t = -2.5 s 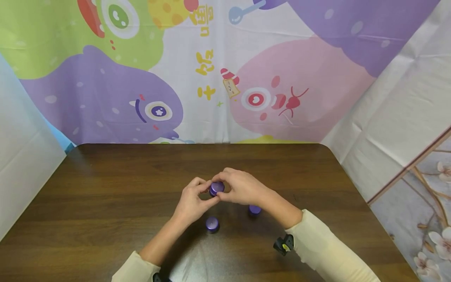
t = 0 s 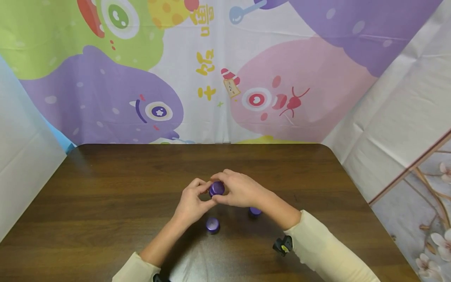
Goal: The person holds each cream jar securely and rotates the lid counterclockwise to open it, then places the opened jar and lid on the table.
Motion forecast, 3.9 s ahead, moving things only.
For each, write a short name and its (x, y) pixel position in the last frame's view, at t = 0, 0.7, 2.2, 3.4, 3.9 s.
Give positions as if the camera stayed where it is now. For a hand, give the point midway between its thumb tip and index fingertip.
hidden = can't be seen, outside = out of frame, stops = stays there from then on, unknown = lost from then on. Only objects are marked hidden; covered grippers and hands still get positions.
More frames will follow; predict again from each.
purple cream jar: (214, 192) (212, 189) (204, 195) hidden (202, 195)
purple jar lid: (218, 188) (220, 186) (217, 195) (217, 199) hidden
left hand: (216, 189) (215, 189) (205, 195) (219, 182) (234, 186)
right hand: (212, 187) (216, 187) (214, 192) (233, 182) (243, 185)

